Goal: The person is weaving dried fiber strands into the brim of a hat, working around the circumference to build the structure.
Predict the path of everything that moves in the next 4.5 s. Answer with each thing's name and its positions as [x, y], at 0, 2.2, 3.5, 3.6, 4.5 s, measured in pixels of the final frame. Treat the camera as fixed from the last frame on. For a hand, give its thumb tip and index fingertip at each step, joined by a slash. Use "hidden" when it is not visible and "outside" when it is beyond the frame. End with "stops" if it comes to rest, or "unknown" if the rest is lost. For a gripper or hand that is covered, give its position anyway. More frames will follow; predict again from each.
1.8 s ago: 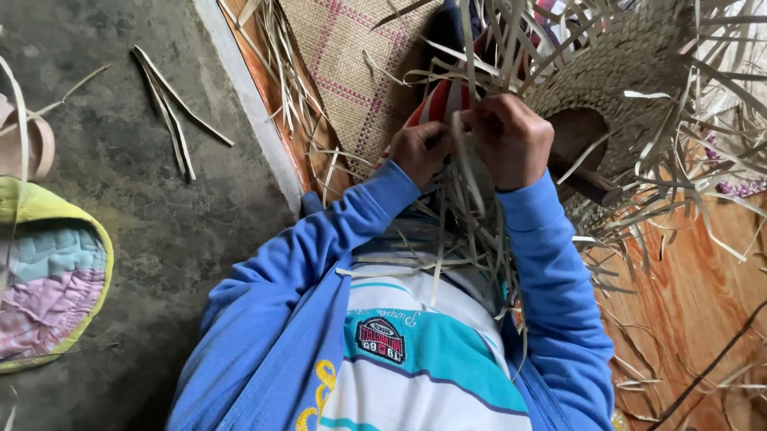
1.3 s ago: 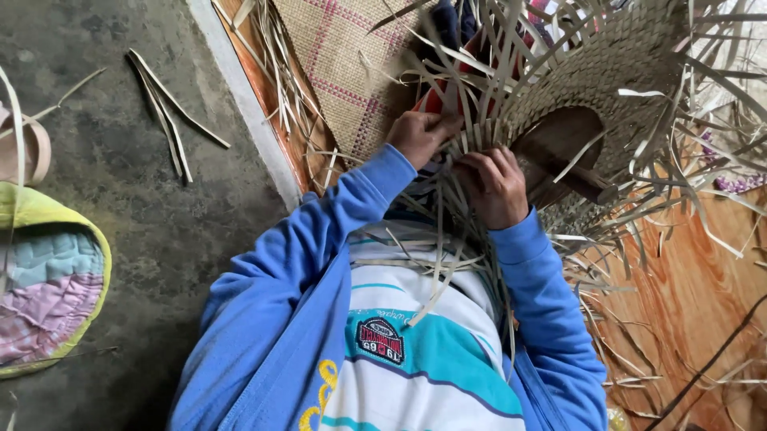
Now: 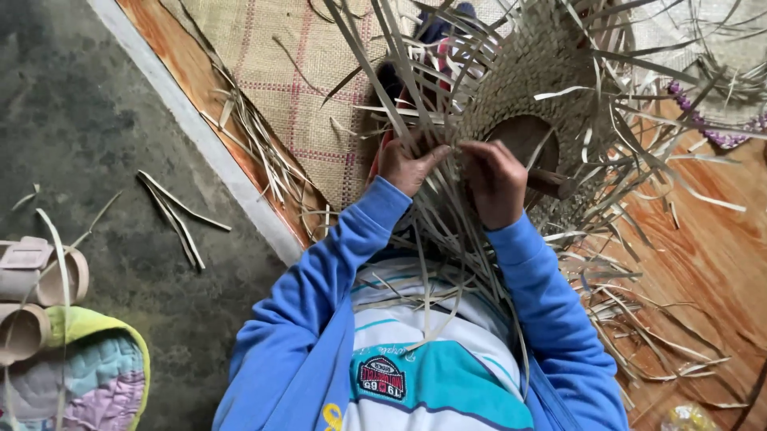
partly woven straw hat on a wooden form: [536, 120] [536, 140] [534, 125] [532, 125] [526, 123]
left hand: [453, 148]/[444, 142] [442, 154]/[435, 144] [417, 119]/[427, 122] [432, 122]/[429, 146] [442, 157]/[431, 156]
right hand: [465, 155]/[459, 149] [365, 219]/[374, 221] [364, 228]/[367, 219] [363, 228]/[364, 218] [356, 237]/[364, 230]

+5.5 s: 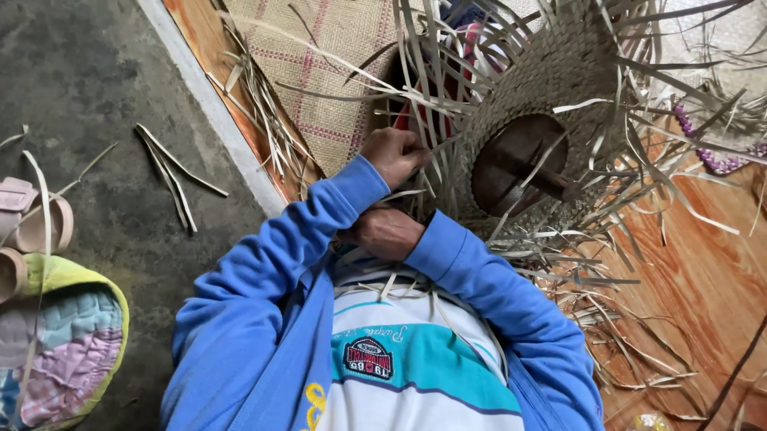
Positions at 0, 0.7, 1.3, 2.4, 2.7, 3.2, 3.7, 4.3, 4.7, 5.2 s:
left hand: [430, 156]/[423, 159] [425, 161]/[424, 159] [425, 148]/[428, 150] [429, 150]/[428, 151] [425, 154]/[426, 149] [430, 152]/[428, 148] [432, 149]/[431, 149] [430, 151]/[433, 138] [436, 149]/[438, 149] [433, 143]/[432, 150]
right hand: [340, 230]/[351, 234] [404, 196]/[391, 188] [433, 143]/[444, 141] [454, 165]/[430, 159] [451, 144]/[457, 135] [431, 140]/[441, 135] [437, 167]/[433, 166] [446, 137]/[442, 128] [450, 149]/[447, 157] [448, 173]/[438, 165]

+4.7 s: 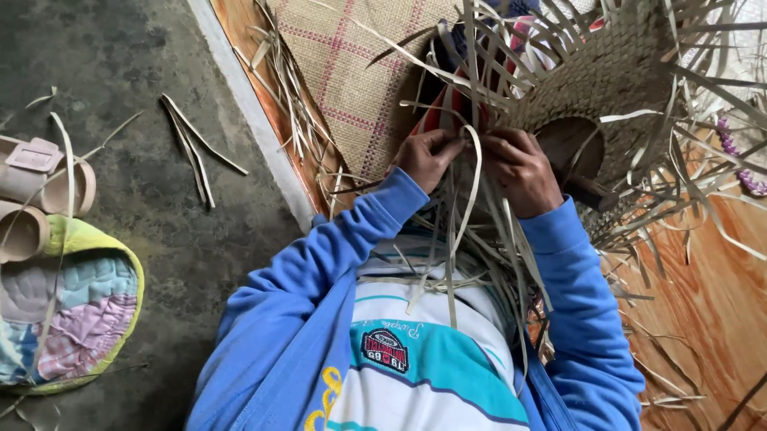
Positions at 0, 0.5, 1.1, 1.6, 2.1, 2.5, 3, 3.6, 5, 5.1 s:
partly woven straw hat on a wooden form: [575, 127] [571, 128] [577, 131] [577, 132] [577, 133] [576, 134] [575, 141] stops
left hand: [464, 141]/[465, 141] [461, 134]/[459, 141] [463, 142]/[463, 135] [467, 136]/[473, 134] [481, 141]/[468, 145] [469, 137]/[466, 134] [469, 148]/[466, 138] [469, 142]/[478, 139] [482, 140]/[482, 135] [480, 138]/[479, 135]
right hand: [482, 141]/[477, 149] [477, 165]/[466, 156] [486, 132]/[496, 137] [490, 143]/[493, 149] [493, 158]/[484, 146] [493, 119]/[493, 123] [496, 137]/[492, 131] [498, 162]/[492, 160] [497, 121]/[500, 119] [502, 125]/[508, 125]

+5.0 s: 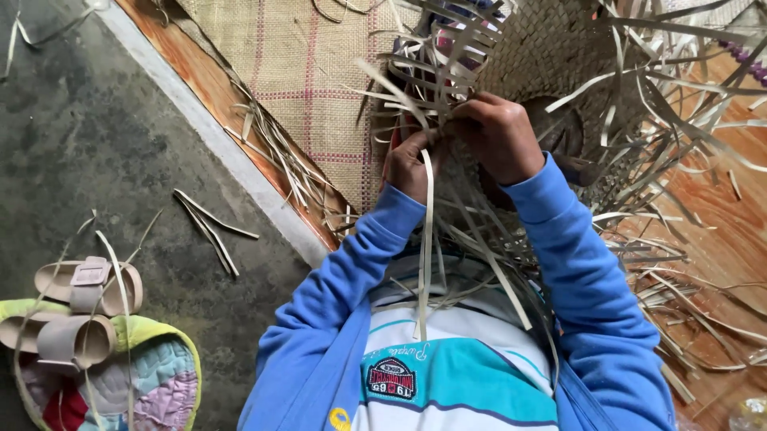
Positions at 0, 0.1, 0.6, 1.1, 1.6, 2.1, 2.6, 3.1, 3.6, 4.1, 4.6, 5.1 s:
partly woven straw hat on a wooden form: [543, 110] [544, 110] [549, 113] [543, 116] [543, 118] [545, 126] [537, 127] [545, 129] [551, 130] [552, 133] [553, 132] [554, 124]
left hand: [449, 142]/[447, 137] [447, 141]/[446, 138] [451, 136]/[446, 146] [458, 141]/[442, 143] [462, 142]/[448, 140] [363, 36]/[370, 36] [320, 153]/[315, 155] [373, 159]/[384, 172] outside outside outside outside
right hand: [451, 122]/[452, 120] [458, 123]/[463, 122] [463, 171]/[458, 157] [423, 210]/[433, 191] [407, 218]/[422, 199] [428, 206]/[430, 198] [471, 203]/[472, 193] [483, 194]/[481, 187] [476, 195]/[476, 189] [478, 191]/[479, 186] [481, 192]/[482, 187] [482, 180]/[491, 160]

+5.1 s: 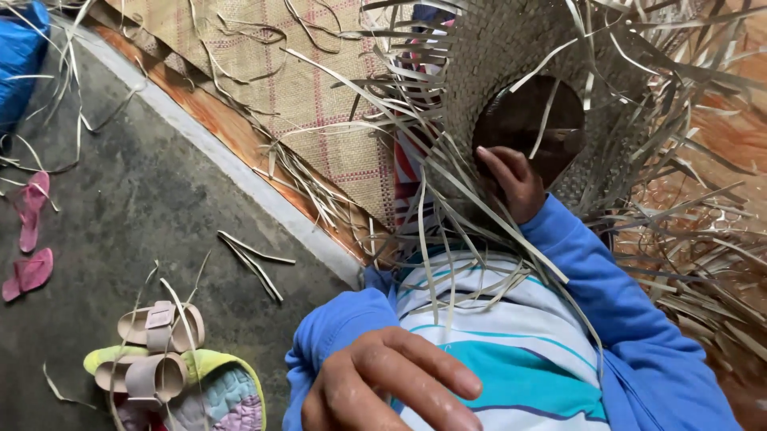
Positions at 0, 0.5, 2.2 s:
partly woven straw hat on a wooden form: [537, 105] [538, 108] [515, 104]
left hand: outside [377, 213]/[410, 190] [413, 130]/[414, 124]
right hand: [479, 174]/[482, 153] [468, 192]/[462, 183] [430, 213]/[447, 199]

